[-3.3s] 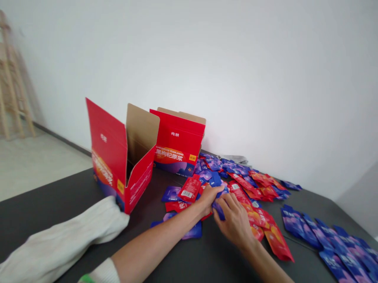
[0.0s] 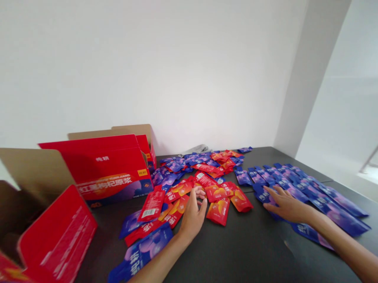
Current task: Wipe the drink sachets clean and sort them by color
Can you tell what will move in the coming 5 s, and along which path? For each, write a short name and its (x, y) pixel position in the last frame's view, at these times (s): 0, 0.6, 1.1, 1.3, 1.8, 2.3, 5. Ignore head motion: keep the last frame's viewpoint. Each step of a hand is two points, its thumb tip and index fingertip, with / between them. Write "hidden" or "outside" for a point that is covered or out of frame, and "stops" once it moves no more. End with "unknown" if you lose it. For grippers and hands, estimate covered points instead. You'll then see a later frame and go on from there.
left hand: (206, 198)/(203, 190) (209, 204)/(210, 192) (208, 207)/(211, 195) (210, 210)/(213, 198) (216, 214)/(220, 202) (197, 193)/(200, 189) (199, 190)/(208, 197)
right hand: (265, 206)/(264, 189) (280, 223)/(277, 206) unknown

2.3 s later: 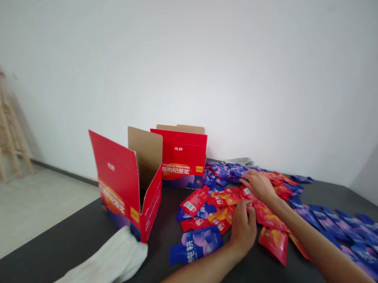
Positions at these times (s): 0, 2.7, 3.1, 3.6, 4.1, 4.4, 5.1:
stack of blue drink sachets: hidden (274, 241) (267, 235) (258, 226) (303, 222) outside outside
left hand: (252, 207)/(255, 204) (258, 205)/(264, 216) (269, 214)/(271, 219) (256, 208)/(256, 209) (263, 210)/(263, 216) (270, 215)/(267, 217) (272, 219)/(268, 216)
right hand: (244, 181)/(245, 178) (273, 220)/(281, 225) (265, 210)/(264, 215) (263, 214)/(257, 209) (311, 207)/(304, 213) outside unknown

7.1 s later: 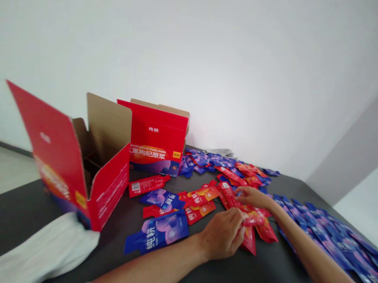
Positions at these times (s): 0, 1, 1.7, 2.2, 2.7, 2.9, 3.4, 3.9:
stack of blue drink sachets: hidden (243, 185) (226, 217) (228, 218) (228, 216) (229, 216) (228, 216) (230, 212)
left hand: (244, 230)/(250, 224) (236, 205)/(235, 201) (235, 200)/(234, 208) (231, 196)/(229, 205) (229, 196)/(228, 202) (228, 195)/(228, 206) (228, 195)/(229, 207) unknown
right hand: (237, 199)/(234, 195) (246, 197)/(244, 193) (244, 190)/(241, 191) (243, 187)/(239, 186) (243, 190)/(244, 185) (240, 188)/(243, 185) (247, 183)/(247, 184) (239, 223)/(234, 222)

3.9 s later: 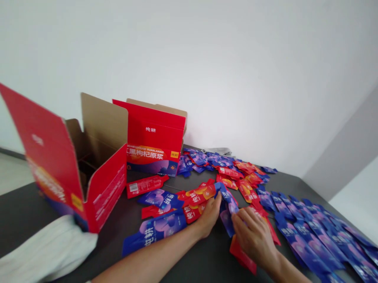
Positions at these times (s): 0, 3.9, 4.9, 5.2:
stack of blue drink sachets: (228, 211) (343, 223) outside outside
right hand: (238, 221)/(232, 220) (338, 222)/(327, 210) outside outside

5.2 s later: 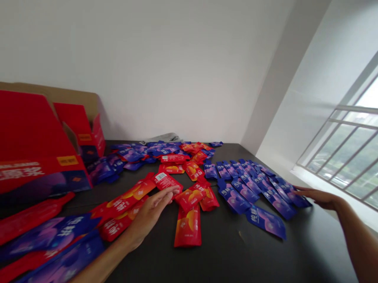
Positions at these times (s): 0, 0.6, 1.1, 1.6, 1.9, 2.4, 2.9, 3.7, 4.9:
stack of blue drink sachets: hidden hidden hidden hidden hidden hidden hidden (182, 168) (151, 192)
blue drink sachet: (210, 171) (210, 171) (211, 173) (215, 173) (218, 172) (222, 172) stops
left hand: (174, 193)/(180, 188) (169, 194)/(176, 188) (169, 196)/(178, 191) (170, 197)/(178, 190) (170, 197)/(177, 191) (172, 198)/(178, 191) (172, 200)/(178, 192) (156, 186)/(172, 188) (153, 184)/(169, 188)
right hand: (296, 190)/(292, 190) (248, 177)/(242, 171) (209, 181)/(206, 171) unknown

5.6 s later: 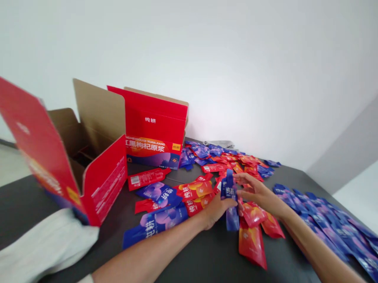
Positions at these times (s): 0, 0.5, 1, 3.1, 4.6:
stack of blue drink sachets: (230, 200) (239, 201) (242, 206) (230, 182) (274, 193)
left hand: (240, 204)/(244, 206) (247, 212)/(243, 194) (243, 204)/(243, 200) (232, 168)/(228, 168) (243, 206)/(241, 200)
right hand: (237, 195)/(234, 181) (240, 197)/(237, 192) (252, 197)/(246, 199) (244, 170)/(232, 179) (269, 194)/(275, 190)

